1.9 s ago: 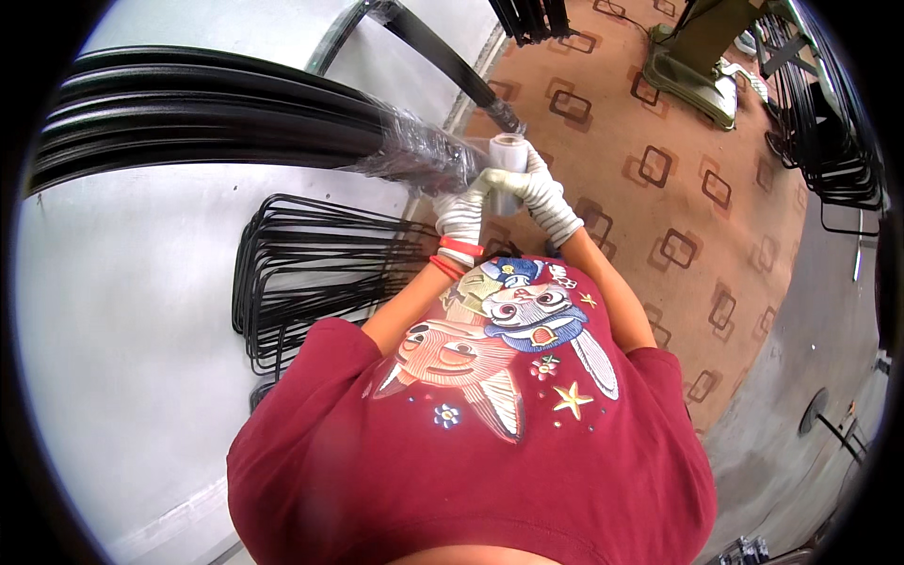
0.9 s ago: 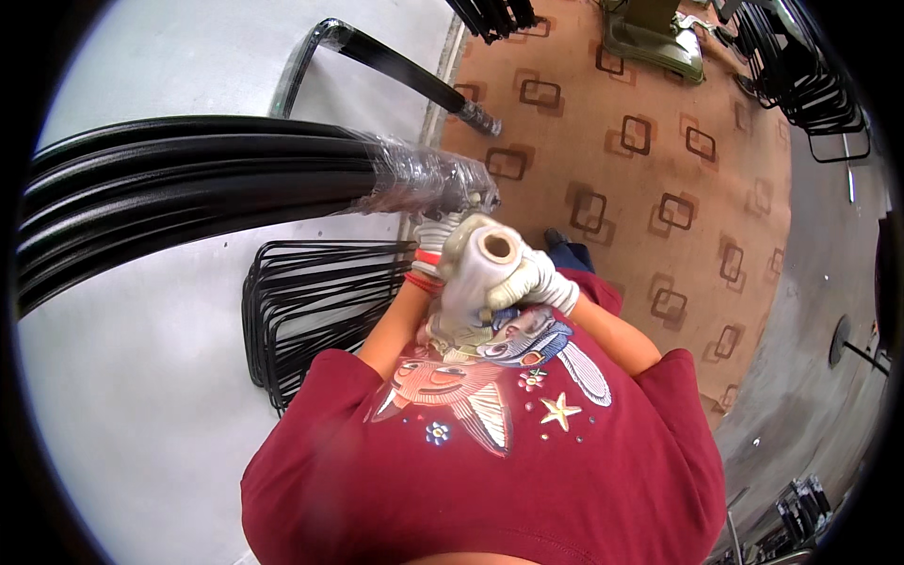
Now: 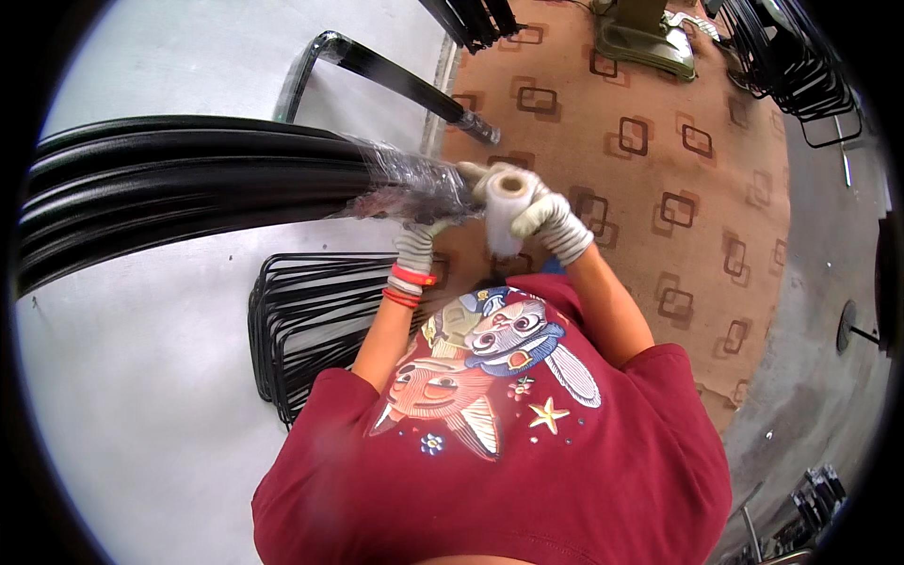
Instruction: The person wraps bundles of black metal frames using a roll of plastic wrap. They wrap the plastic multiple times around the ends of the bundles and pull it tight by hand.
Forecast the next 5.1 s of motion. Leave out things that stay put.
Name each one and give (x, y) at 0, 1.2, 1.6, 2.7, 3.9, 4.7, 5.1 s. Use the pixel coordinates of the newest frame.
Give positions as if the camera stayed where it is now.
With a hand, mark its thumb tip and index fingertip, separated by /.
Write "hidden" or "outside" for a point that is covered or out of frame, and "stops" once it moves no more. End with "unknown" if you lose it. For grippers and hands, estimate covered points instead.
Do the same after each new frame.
roll of clear plastic wrap: (507, 212) (657, 126) (630, 95) (541, 35) (537, 53) outside outside
left hand: (434, 222)/(437, 202) (609, 88)/(621, 93) (538, 71)/(542, 58) (462, 28)/(454, 3) outside (357, 2)/(361, 11) outside
right hand: (520, 242)/(474, 188) (679, 108)/(638, 74) (629, 53)/(598, 70) (513, 9)/(485, 40) (537, 84)/(492, 50) outside outside

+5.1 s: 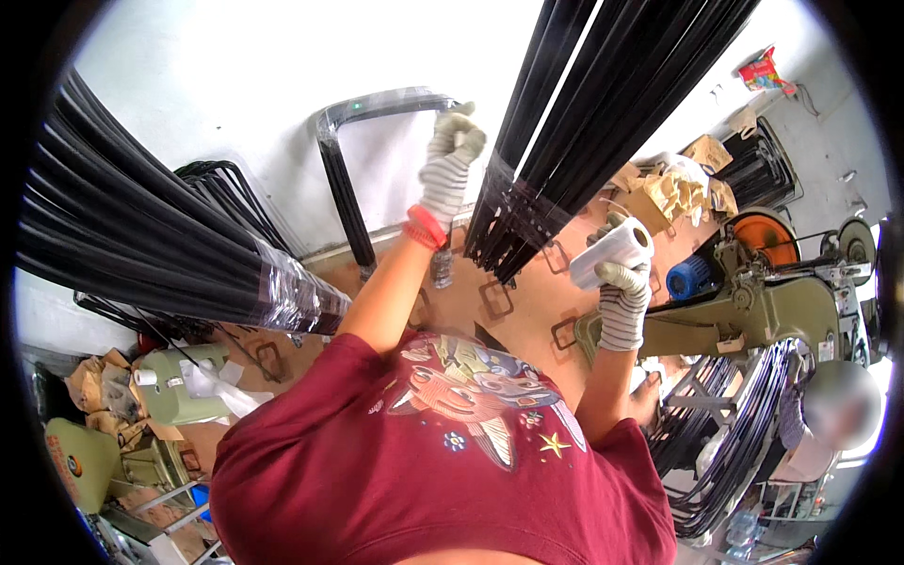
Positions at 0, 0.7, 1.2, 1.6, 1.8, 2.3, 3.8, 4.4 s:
roll of clear plastic wrap: (610, 254) (547, 125) (513, 146) (515, 133) (517, 127) (521, 120) (508, 130) (579, 351)
left hand: (480, 131)/(479, 126) (530, 192)/(548, 173) (534, 177)/(520, 162) (516, 164)/(466, 128) (501, 166)/(471, 113) (525, 160)/(495, 115) (539, 163)/(500, 128) (559, 342)/(574, 306)
right hand: (602, 268)/(616, 218) (578, 174)/(579, 136) (552, 160)/(541, 123) (552, 163)/(541, 125) (556, 163)/(544, 124) (564, 166)/(552, 126) (577, 197)/(556, 177) (567, 206)/(552, 192)

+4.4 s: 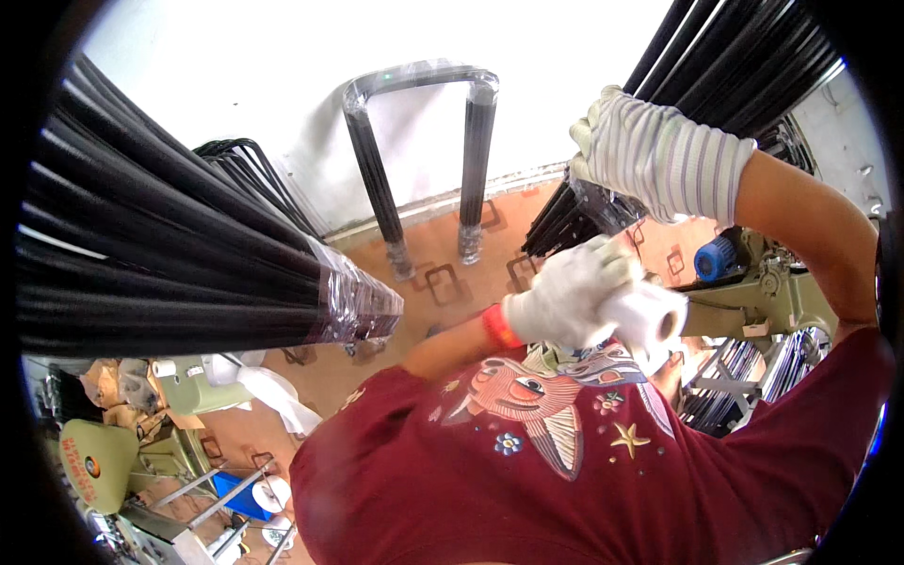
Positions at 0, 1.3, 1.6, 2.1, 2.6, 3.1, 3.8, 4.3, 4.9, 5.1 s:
roll of clear plastic wrap: (638, 314) (700, 220) (679, 217) (586, 162) (486, 121) (546, 243) (619, 264) (519, 117) (469, 127) (465, 130)
left hand: (617, 306)/(634, 267) (675, 138)/(615, 57) (649, 146)/(592, 58) (623, 163)/(581, 82) (514, 144)/(486, 116) (544, 267)/(543, 208) (506, 186)/(495, 162) (520, 196)/(512, 166) (459, 192)/(456, 165) (448, 199)/(447, 173)
right hand: (620, 166)/(604, 153) (691, 245)/(683, 190) (670, 233)/(664, 188) (497, 117)/(491, 97) (530, 122)/(522, 110) (599, 263)/(584, 229) (618, 280)/(608, 234) (524, 124)/(510, 112) (493, 135)/(476, 106) (508, 142)/(482, 111)

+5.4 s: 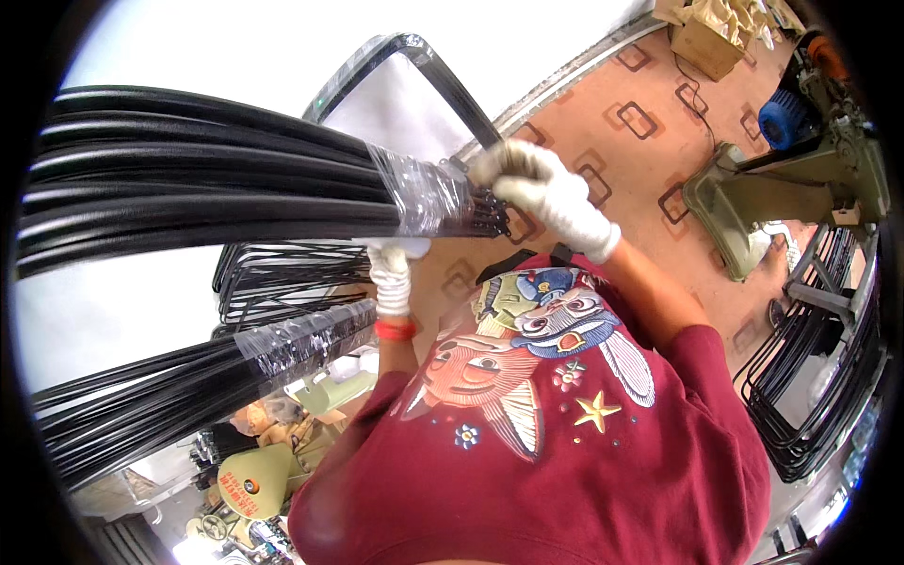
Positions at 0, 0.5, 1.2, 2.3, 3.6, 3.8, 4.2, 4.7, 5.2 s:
roll of clear plastic wrap: (401, 247) (435, 280) (517, 273) (415, 136) (502, 281) (529, 289) (569, 260) (595, 192) (422, 182)
left hand: (394, 242)/(375, 229) (452, 290)/(438, 252) (498, 293)/(504, 265) (411, 204)/(399, 183) (517, 294)/(505, 247) (529, 312)/(527, 265) (517, 242)/(497, 209) (515, 232)/(475, 195) (448, 247)/(445, 227)
right hand: (486, 198)/(472, 179) (489, 272)/(508, 257) (505, 314)/(527, 249) (417, 156)/(406, 143) (517, 292)/(510, 245) (540, 294)/(531, 250) (565, 311)/(549, 245) (581, 237)/(570, 175) (424, 189)/(419, 184)

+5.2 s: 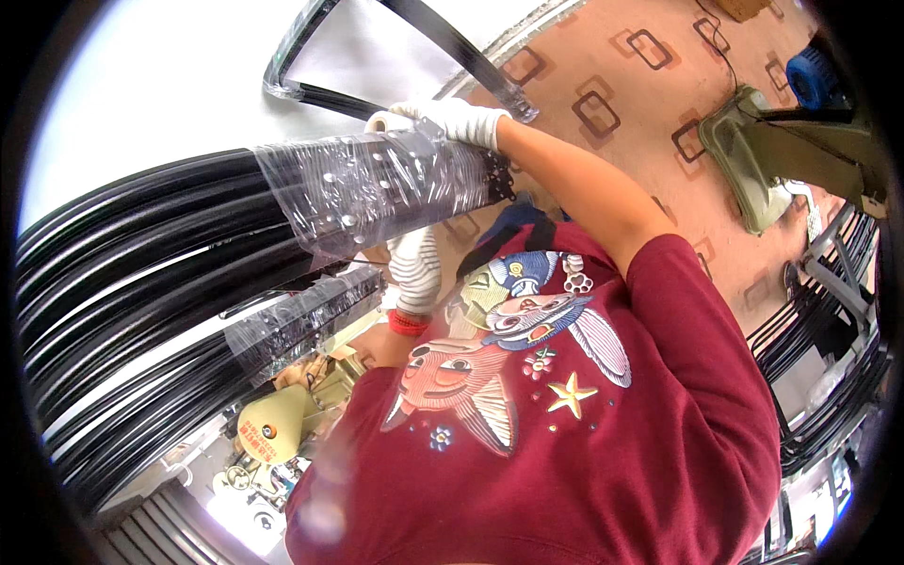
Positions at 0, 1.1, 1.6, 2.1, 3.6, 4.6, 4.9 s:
roll of clear plastic wrap: (388, 124) (487, 222) (601, 201) (452, 112) (438, 235) (575, 179) (610, 177)
left hand: (416, 201)/(414, 176) (507, 231)/(478, 196) (425, 170)/(419, 162) (407, 211)/(404, 196) (421, 230)/(420, 215) (565, 173)/(547, 148) (522, 137)/(530, 131)
right hand: (389, 133)/(386, 127) (520, 247)/(497, 196) (564, 240)/(577, 184) (451, 115)/(448, 104) (520, 203)/(507, 194) (555, 204)/(563, 164) (586, 204)/(597, 155)

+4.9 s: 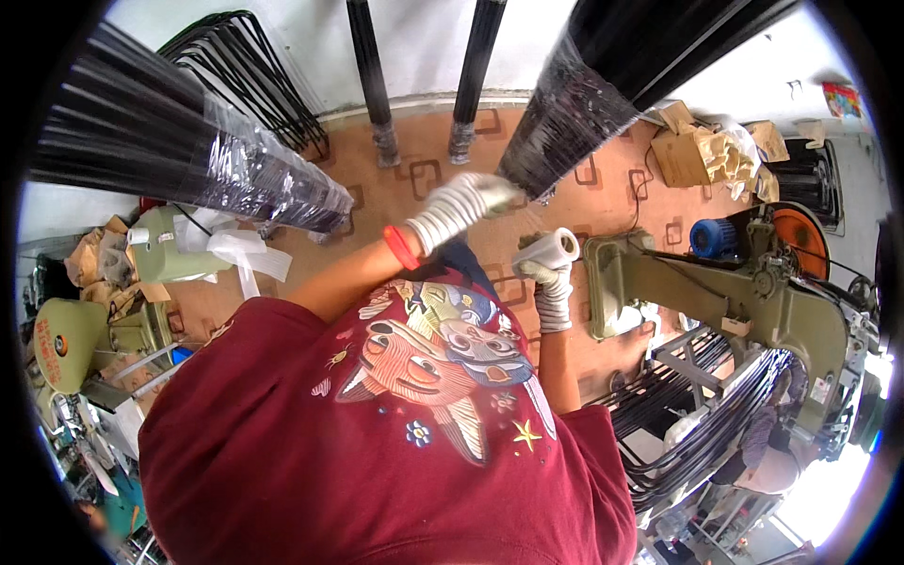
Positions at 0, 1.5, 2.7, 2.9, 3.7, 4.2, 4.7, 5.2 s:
roll of clear plastic wrap: (547, 254) (474, 123) (455, 195) (458, 194) (477, 203) (547, 229) (514, 162) (485, 151)
left hand: (508, 190)/(508, 188) (478, 109)/(481, 115) (462, 184)/(481, 183) (432, 162)/(463, 168) (481, 124)/(515, 135) (505, 162)/(527, 156) (499, 192)/(516, 179) (501, 194)/(504, 164)
right hand: (519, 267)/(541, 233) (501, 138)/(497, 135) (524, 157)/(520, 160) (486, 208)/(501, 192) (466, 223)/(494, 184) (520, 242)/(549, 197) (510, 165)/(499, 151) (474, 158)/(476, 137)

